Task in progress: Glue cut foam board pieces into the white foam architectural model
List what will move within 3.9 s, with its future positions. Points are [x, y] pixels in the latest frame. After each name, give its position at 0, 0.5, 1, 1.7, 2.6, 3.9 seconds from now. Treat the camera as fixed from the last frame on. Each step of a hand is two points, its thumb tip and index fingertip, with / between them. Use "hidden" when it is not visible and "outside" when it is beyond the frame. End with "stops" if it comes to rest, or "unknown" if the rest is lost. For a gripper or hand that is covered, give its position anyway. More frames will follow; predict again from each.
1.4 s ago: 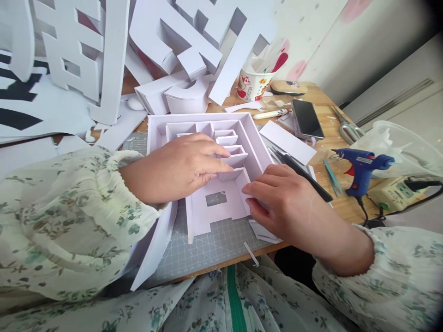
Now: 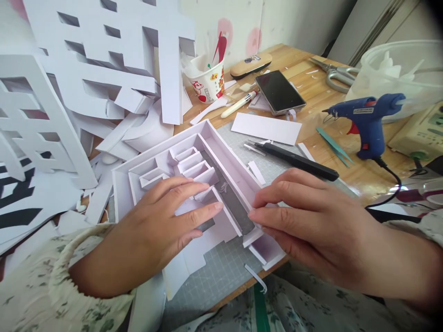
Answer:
right hand: [271, 225]/[257, 228] [251, 255]/[230, 242] [231, 262]/[242, 249] [240, 252]/[248, 258] [309, 200]/[293, 192] [233, 259]/[240, 255]

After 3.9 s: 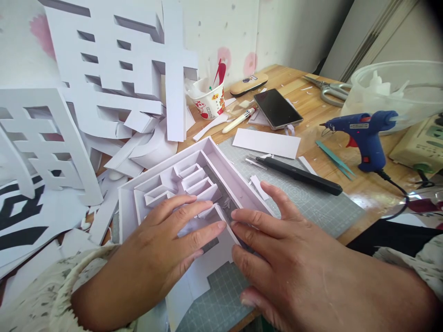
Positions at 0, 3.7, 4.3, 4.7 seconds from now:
blue hot glue gun: [364, 129] outside hidden hidden
left hand: [192, 239]/[222, 227] [175, 210]/[188, 210] [145, 210]/[163, 209] unknown
right hand: [239, 285]/[247, 279] [423, 150]/[405, 172] [268, 291]/[259, 244] unknown

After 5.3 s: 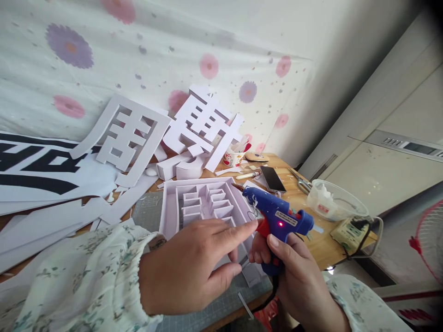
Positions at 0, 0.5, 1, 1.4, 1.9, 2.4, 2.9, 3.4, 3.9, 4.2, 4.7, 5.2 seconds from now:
blue hot glue gun: [278, 218] [248, 266] [235, 261] [239, 260] [242, 259] [239, 266] [241, 263] [239, 260] [242, 261] stops
left hand: [236, 264]/[262, 230] [199, 197]/[203, 202] [202, 212]/[202, 219] [201, 215]/[201, 219] stops
right hand: [269, 236]/[267, 255] [262, 279]/[249, 272] [258, 267]/[243, 254] [259, 266]/[246, 250] [258, 264]/[248, 248] [256, 266]/[247, 255] [255, 264]/[248, 252] [257, 264]/[247, 251] [258, 266]/[248, 251] [261, 265]/[246, 248] [269, 262]/[255, 255] [267, 263]/[256, 261]

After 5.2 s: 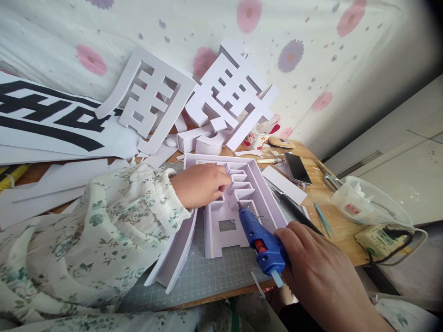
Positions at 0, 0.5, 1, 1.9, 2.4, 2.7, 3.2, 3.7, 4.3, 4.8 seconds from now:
blue hot glue gun: [264, 244] [263, 247] [261, 248] [254, 243] [255, 242] [254, 242] [253, 242] [253, 242] [260, 245] [260, 248]
right hand: [288, 251]/[277, 246] [287, 253]/[278, 250] [285, 249]/[270, 242] [276, 252]/[267, 247] [282, 251]/[268, 245] [279, 251]/[268, 247] [278, 252]/[265, 243] [278, 250]/[265, 242] [286, 251]/[272, 243] [287, 254]/[272, 247]

